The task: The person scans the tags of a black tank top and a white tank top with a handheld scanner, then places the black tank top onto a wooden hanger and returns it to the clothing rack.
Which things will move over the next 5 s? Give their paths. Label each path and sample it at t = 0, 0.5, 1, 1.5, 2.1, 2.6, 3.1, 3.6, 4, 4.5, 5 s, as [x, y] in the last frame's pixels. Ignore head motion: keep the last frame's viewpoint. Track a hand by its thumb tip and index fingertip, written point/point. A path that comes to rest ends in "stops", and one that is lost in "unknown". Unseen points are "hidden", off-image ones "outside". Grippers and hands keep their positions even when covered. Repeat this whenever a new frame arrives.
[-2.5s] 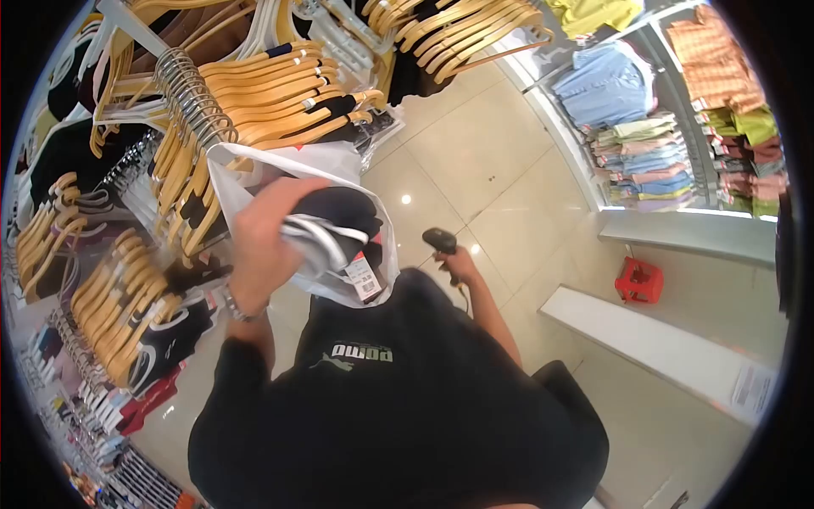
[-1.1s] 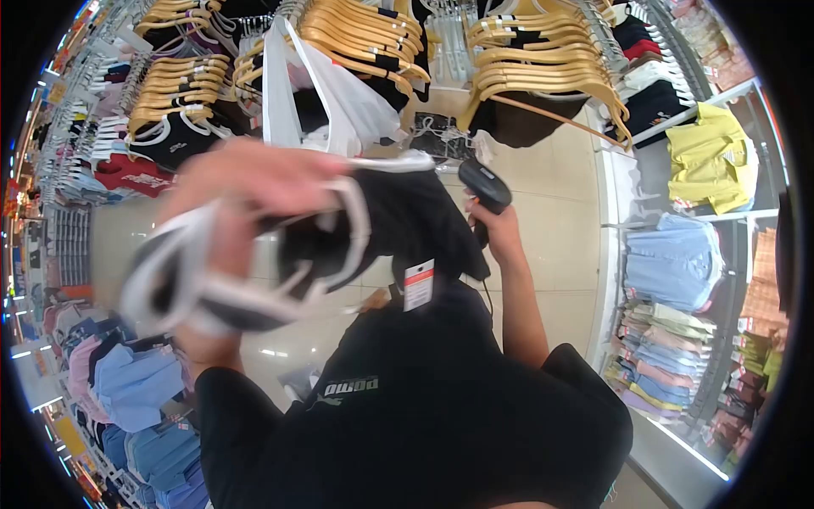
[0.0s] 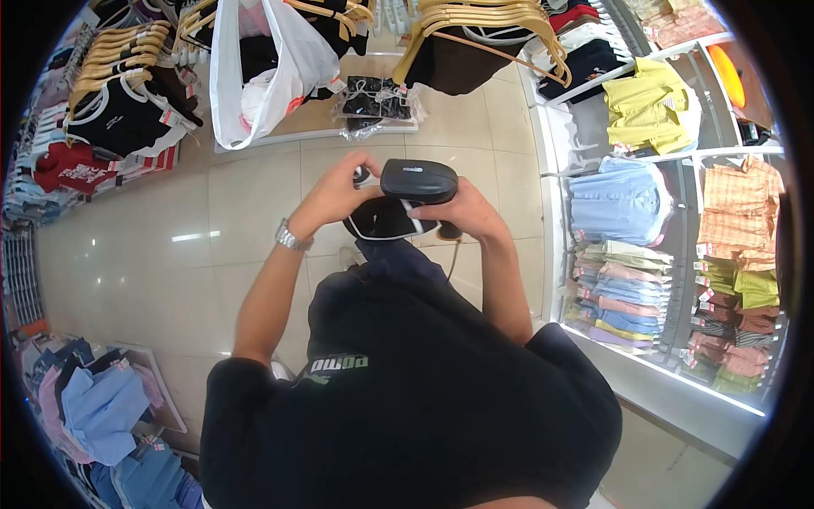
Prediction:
black tank top with white trim: [384, 218] [379, 195] [398, 205] [377, 218] [362, 214] [359, 205] [373, 200] [386, 187] [406, 151] [446, 136] [476, 104]
black and orange handheld scanner: [420, 183] [487, 172] [555, 177] [522, 137] [461, 189] [479, 180] [471, 190] [479, 173] [474, 176] [542, 124] [553, 128]
left hand: [372, 191]/[377, 168] [295, 169]/[293, 180] [286, 146]/[293, 175] [434, 173]/[431, 175] [399, 184]/[402, 155] [395, 192]/[398, 154] [397, 209]/[400, 173] [401, 203]/[405, 171] [420, 184]/[422, 155] [447, 161]/[442, 136] [536, 127]/[532, 107]
right hand: [416, 214]/[415, 192] [466, 183]/[474, 170] [542, 199]/[544, 171] [512, 137]/[499, 123] [447, 217]/[442, 177] [466, 205]/[463, 167] [458, 213]/[451, 183] [469, 201]/[460, 161] [476, 203]/[455, 170] [537, 151]/[526, 110] [552, 153]/[531, 125]

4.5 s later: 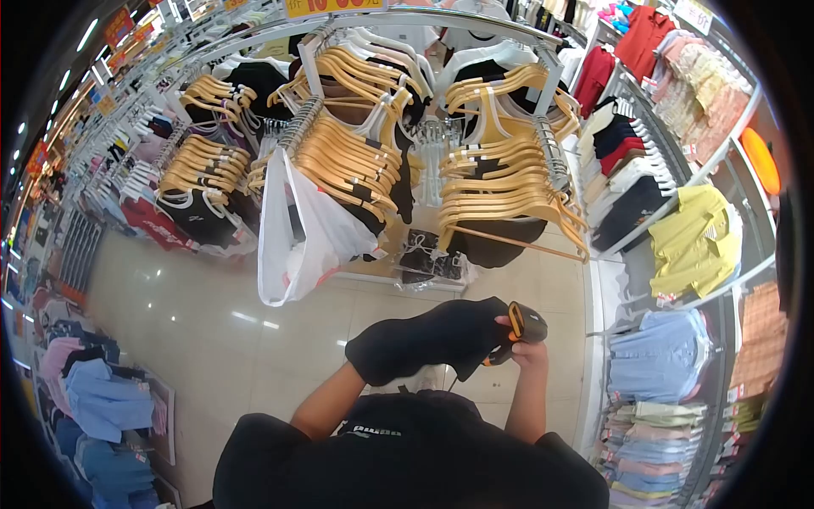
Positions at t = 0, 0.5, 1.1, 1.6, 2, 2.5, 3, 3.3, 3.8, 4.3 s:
black tank top with white trim: [426, 338] [447, 318] [453, 301] [459, 287] [467, 288] [456, 306] [459, 329] [452, 337] [441, 334] [439, 341]
black and orange handheld scanner: [524, 327] [535, 330] [545, 296] [551, 279] [553, 272] [412, 380] [491, 348] [497, 322] [497, 339] [496, 324]
left hand: [421, 360]/[425, 337] [492, 344]/[496, 324] [385, 286]/[406, 278] [390, 262]/[398, 254] [396, 270]/[406, 275] [424, 385]/[424, 368] [491, 336]/[495, 318] [493, 334]/[497, 315] [483, 337]/[486, 318] [484, 344]/[487, 324]
right hand: [513, 355]/[511, 313] [528, 356]/[512, 328] [530, 321]/[529, 281] [537, 304]/[535, 267] [544, 291]/[539, 258] [439, 391]/[427, 371] [489, 367]/[484, 346] [487, 337]/[494, 323] [492, 355]/[493, 338] [489, 343]/[489, 330]

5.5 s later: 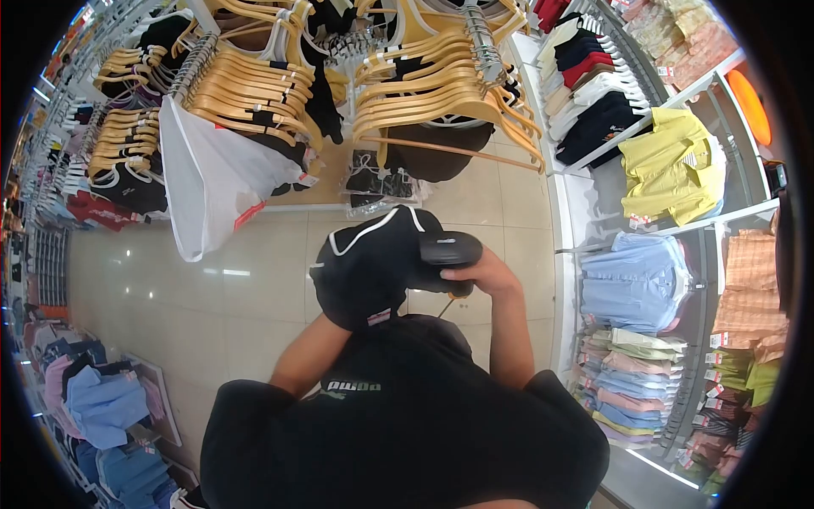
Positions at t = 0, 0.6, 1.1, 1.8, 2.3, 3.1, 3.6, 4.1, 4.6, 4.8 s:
black tank top with white trim: [375, 265] [404, 234] [393, 228] [379, 230] [396, 228] [395, 228] [404, 236] [371, 221] [367, 211] [369, 200]
black and orange handheld scanner: [450, 253] [500, 217] [485, 218] [473, 218] [512, 224] [507, 192] [487, 185] [419, 222] [419, 227] [419, 233]
left hand: [416, 262]/[419, 230] [400, 247]/[396, 202] [394, 240]/[393, 199] [297, 241]/[324, 215] [316, 240]/[338, 198] [332, 238]/[336, 213] [360, 274]/[368, 254] [370, 221]/[362, 221] [376, 230]/[363, 214] [371, 232]/[363, 227]
right hand: [445, 279]/[435, 243] [490, 240]/[484, 202] [468, 245]/[467, 198] [468, 242]/[451, 205] [503, 258]/[496, 220] [489, 219]/[480, 174] [466, 202]/[472, 172] [409, 248]/[411, 229] [410, 251]/[412, 237] [412, 254]/[416, 246]

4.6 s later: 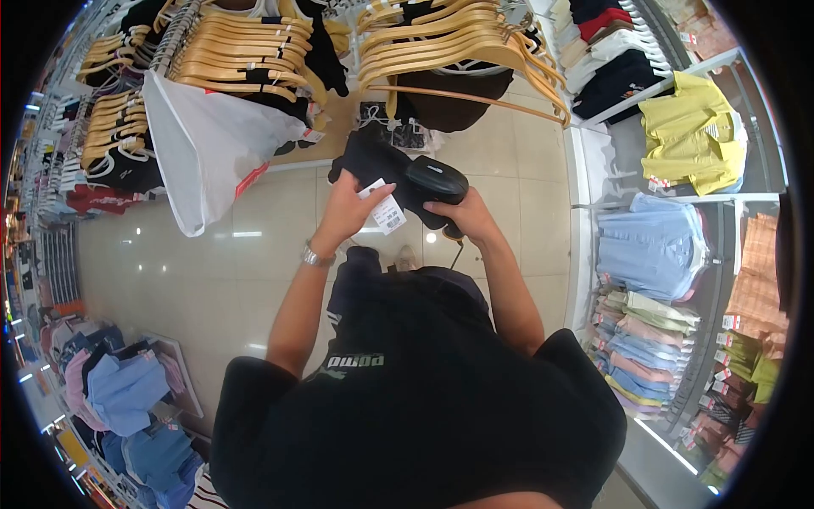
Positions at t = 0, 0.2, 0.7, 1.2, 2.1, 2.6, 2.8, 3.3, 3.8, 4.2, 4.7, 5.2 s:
black tank top with white trim: [379, 165] [380, 153] [413, 159] [372, 146] [389, 174] [427, 274] [430, 284] [427, 282] [408, 237] [395, 220] [411, 272] [380, 286]
black and orange handheld scanner: [436, 182] [436, 188] [436, 200] [432, 223] [448, 210] [419, 237] [415, 252] [388, 257] [425, 176] [415, 178] [429, 224] [493, 282]
left hand: [390, 186]/[375, 170] [384, 188]/[375, 184] [388, 178]/[382, 170] [389, 168]/[381, 146] [390, 196]/[389, 185] [392, 287]/[406, 282] [398, 297]/[410, 292] [405, 304]/[414, 298] [394, 305]/[409, 289] [385, 279]/[387, 262] [388, 252]/[389, 244] [315, 219]/[315, 225]
right hand: [428, 207]/[429, 192] [430, 211]/[433, 202] [425, 214]/[433, 213] [426, 248]/[434, 240] [441, 230]/[448, 233] [410, 253]/[434, 257] [404, 268]/[430, 269] [399, 274]/[407, 270] [418, 192]/[414, 184] [414, 218]/[411, 197] [436, 276]/[424, 242] [479, 319]/[478, 303]

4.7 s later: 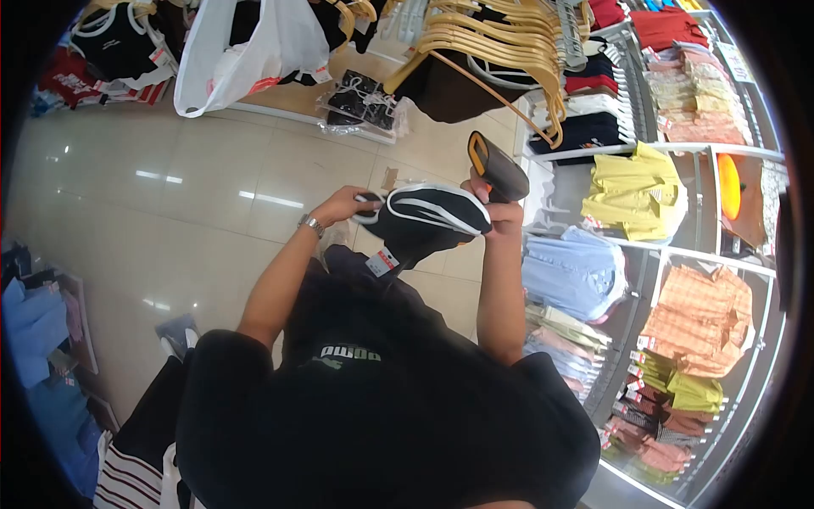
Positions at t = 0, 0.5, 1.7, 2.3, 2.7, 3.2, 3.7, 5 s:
black tank top with white trim: [420, 220] [398, 223] [365, 203] [397, 180] [403, 144] [438, 138] [392, 164] [391, 201]
black and orange handheld scanner: [496, 169] [511, 237] [481, 222] [530, 245] [455, 192] [500, 151] [418, 177] [449, 172]
left hand: [378, 203]/[374, 198] [341, 142]/[332, 149] [340, 84]/[364, 82] [309, 74]/[319, 70] [377, 75]/[390, 72] [401, 99]/[404, 100] [416, 128]/[421, 119] [386, 149]/[394, 126]
right hand: [487, 214]/[485, 183] [491, 268]/[493, 254] [445, 241]/[455, 227] [508, 269]/[509, 256] [452, 206]/[448, 203] [488, 157]/[488, 157] [411, 185]/[409, 185] [450, 206]/[431, 182]

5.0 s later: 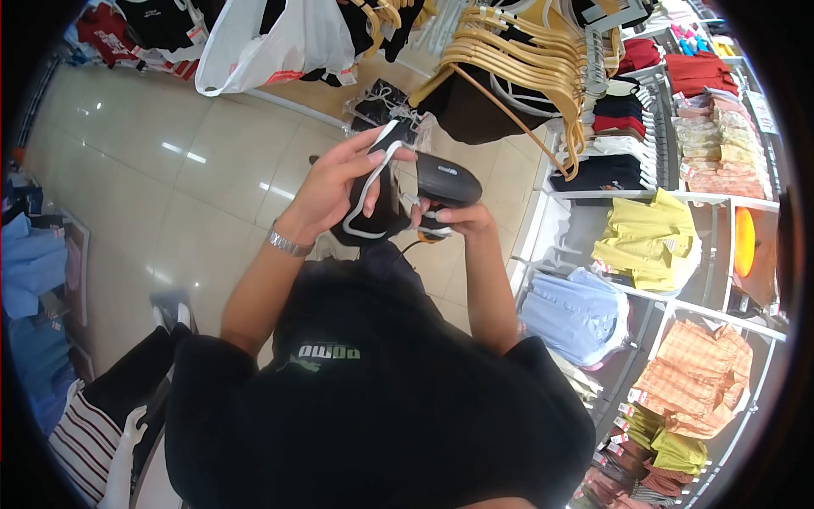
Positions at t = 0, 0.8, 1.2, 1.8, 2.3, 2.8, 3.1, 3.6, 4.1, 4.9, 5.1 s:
black tank top with white trim: [379, 204] [377, 194] [370, 206] [414, 175] [416, 124] [440, 120] [454, 120] [460, 117] [462, 114] [453, 111] [440, 111]
black and orange handheld scanner: [445, 183] [423, 199] [393, 203] [488, 196] [617, 176] [603, 105] [592, 101] [590, 96] [638, 121] [675, 257] [657, 258]
wooden hanger: hidden hidden hidden hidden hidden hidden hidden hidden [620, 112] [667, 224] [651, 218]
left hand: [378, 149]/[393, 129] [364, 152]/[393, 136] [383, 163]/[407, 137] [383, 130]/[392, 118] [402, 103]/[406, 100] [416, 92]/[410, 88] [432, 91]/[424, 86] [440, 90]/[434, 85] [442, 83]/[435, 83] [432, 75]/[426, 78] [418, 79]/[415, 82]
right hand: [441, 219]/[425, 191] [421, 236]/[397, 203] [387, 231]/[389, 217] [477, 222]/[478, 209] [607, 189]/[609, 180] [600, 125]/[595, 109] [594, 121]/[585, 105] [589, 119]/[584, 103] [624, 132]/[627, 114] [656, 255]/[666, 252] [639, 250]/[650, 251]

